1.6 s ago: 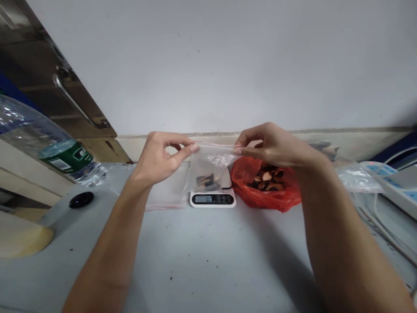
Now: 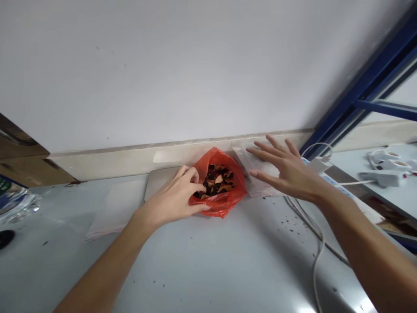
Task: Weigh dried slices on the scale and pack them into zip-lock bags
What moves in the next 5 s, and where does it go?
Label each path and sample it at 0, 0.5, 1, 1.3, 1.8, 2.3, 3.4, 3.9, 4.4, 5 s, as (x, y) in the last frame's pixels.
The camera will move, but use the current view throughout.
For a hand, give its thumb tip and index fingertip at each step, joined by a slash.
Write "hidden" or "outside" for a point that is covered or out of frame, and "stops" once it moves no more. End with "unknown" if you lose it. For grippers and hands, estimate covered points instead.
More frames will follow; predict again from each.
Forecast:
red plastic bag of dried slices: (218, 183) (211, 185) (214, 185) (213, 186) (203, 187) (186, 190) stops
handful of dried slices: hidden hidden hidden (210, 175) (212, 170) (200, 154) (157, 187) stops
left hand: (209, 206)/(206, 199) (201, 206)/(190, 198) (196, 205)/(190, 196) (198, 202)/(193, 193) (189, 197)/(190, 184) (151, 196)/(155, 178) (145, 201)/(148, 186) (115, 228)/(127, 213) (108, 223)/(125, 213) (99, 219)/(124, 206)
right hand: (248, 170)/(242, 151) (205, 194)/(204, 176) (207, 191)/(200, 178) (213, 180)/(203, 178) (214, 174)/(205, 178) (197, 163)/(195, 161) (170, 171)/(166, 167) (192, 177)/(198, 177) (192, 162)/(190, 160) (185, 171)/(174, 171)

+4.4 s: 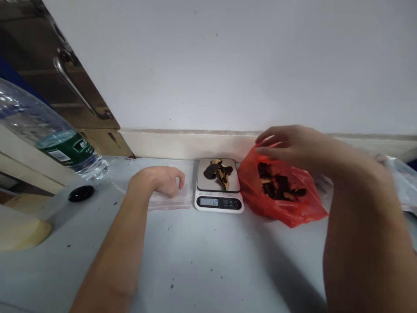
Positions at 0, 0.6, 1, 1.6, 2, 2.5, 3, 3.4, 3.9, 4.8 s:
clear zip-lock bag: hidden (170, 190) (176, 180) (189, 163) (197, 163) (184, 176) (188, 178) (190, 172) (180, 172) (186, 179)
handful of dried slices: (218, 173) (218, 173) (218, 173) (218, 173) (218, 173) (216, 171) (219, 168) (210, 162) (167, 184) (170, 191)
left hand: (168, 198)/(179, 192) (163, 192)/(179, 185) (173, 179)/(183, 172) (198, 141)/(191, 133) (214, 185)/(211, 133) (201, 192)/(200, 162) (206, 197)/(203, 165) (220, 185)/(214, 159) (204, 178)/(196, 149) (208, 189)/(202, 168)
right hand: (262, 154)/(255, 151) (244, 162)/(230, 160) (276, 161)/(266, 162) (204, 154)/(218, 166) (198, 156)/(216, 160) (220, 185)/(219, 167) (228, 170)/(220, 164) (211, 173)/(195, 157) (202, 174)/(198, 157) (230, 176)/(217, 172)

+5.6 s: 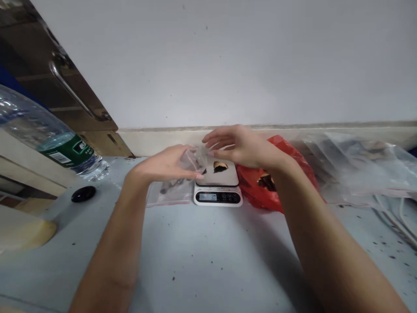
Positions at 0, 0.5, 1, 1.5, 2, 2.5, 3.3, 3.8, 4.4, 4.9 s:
clear zip-lock bag: (185, 170) (177, 177) (177, 172) (199, 162) (221, 164) (221, 161) (214, 159) (211, 159) (265, 159) (364, 160)
red plastic bag of dried slices: (274, 176) (274, 176) (274, 176) (274, 176) (274, 176) (274, 176) (274, 176) (274, 176) (274, 176) (286, 175)
handful of dried slices: (172, 184) (179, 182) (187, 178) (198, 173) (220, 178) (218, 175) (209, 176) (204, 175) (244, 179) hidden
left hand: (206, 177)/(199, 158) (188, 187)/(187, 172) (188, 181)/(186, 171) (205, 143)/(200, 123) (213, 135)/(208, 144) (218, 131)/(211, 139) (205, 130)/(198, 138) (199, 129)/(193, 137) (267, 128)/(270, 124) (271, 177)/(268, 179)
right hand: (212, 155)/(200, 148) (205, 161)/(191, 161) (195, 164)/(185, 163) (198, 137)/(208, 143) (220, 143)/(233, 143) (214, 137)/(219, 147) (225, 142)/(238, 149) (238, 143)/(247, 149) (272, 151)/(261, 158) (350, 169)/(334, 145)

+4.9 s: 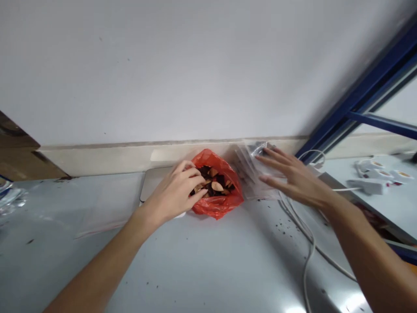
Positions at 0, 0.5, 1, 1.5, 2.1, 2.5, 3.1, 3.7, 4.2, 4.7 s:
red plastic bag of dried slices: (216, 184) (208, 186) (207, 183) (202, 179) (207, 182) (207, 182) (203, 184) stops
handful of dried slices: hidden hidden hidden hidden hidden hidden (202, 172) (140, 176) (141, 187) (143, 190)
left hand: (204, 188)/(204, 189) (190, 210)/(187, 210) (182, 197)/(186, 206) (174, 194)/(180, 205) (177, 197)/(183, 208) (174, 197)/(176, 212) (169, 195)/(176, 181) (119, 203)/(126, 191) (127, 197)/(136, 185) (137, 192)/(153, 184)
right hand: (256, 174)/(249, 156) (214, 192)/(213, 181) (206, 185)/(200, 175) (222, 186)/(217, 194) (206, 183)/(202, 184) (195, 189)/(187, 182) (207, 179)/(200, 178) (154, 187)/(143, 182) (164, 188)/(150, 177) (176, 182)/(169, 172)

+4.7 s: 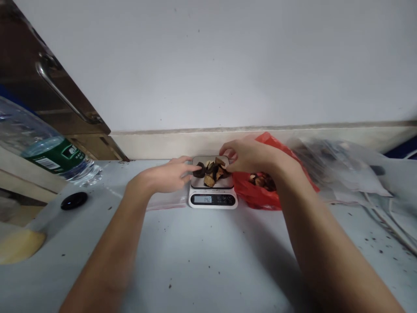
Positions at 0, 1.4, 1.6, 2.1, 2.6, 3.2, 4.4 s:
clear zip-lock bag: hidden hidden hidden (165, 193) (166, 190) (172, 177) (171, 174)
left hand: (189, 176)/(199, 170) (191, 177)/(193, 176) (192, 176)/(195, 176) (165, 212)/(172, 191) (167, 193)/(173, 184) (187, 159)/(186, 155) (176, 185)/(179, 158)
right hand: (228, 170)/(218, 159) (227, 169)/(218, 166) (228, 169)/(219, 168) (261, 162)/(256, 166) (258, 155)/(255, 155) (180, 157)/(183, 164) (202, 181)/(196, 162)

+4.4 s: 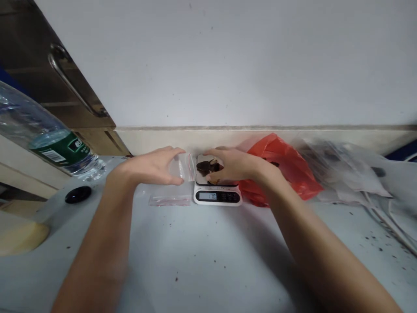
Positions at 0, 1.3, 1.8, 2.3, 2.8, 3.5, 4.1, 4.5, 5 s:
clear zip-lock bag: (177, 170) (190, 173) (186, 168) (177, 172) (180, 170) (183, 175) (216, 165) (230, 156) (228, 159)
handful of dried slices: (209, 168) (215, 157) (184, 168) hidden hidden hidden (217, 185) (228, 175) (228, 171)
tan dried slice: hidden hidden hidden (223, 244) (223, 244) (221, 176) hidden hidden hidden
left hand: (183, 181)/(185, 154) (207, 183)/(202, 158) (202, 171)/(202, 152) (186, 177)/(186, 156) (193, 173)/(194, 158) (194, 183)/(197, 162) (218, 158)/(220, 143) (220, 150)/(207, 138) (227, 134)/(214, 146)
right hand: (208, 178)/(201, 159) (211, 161)/(212, 165) (201, 146)/(193, 143) (209, 174)/(200, 170) (206, 160)/(206, 160) (216, 179)/(230, 189) (223, 151)/(239, 153) (236, 140)/(265, 140) (236, 148)/(260, 145)

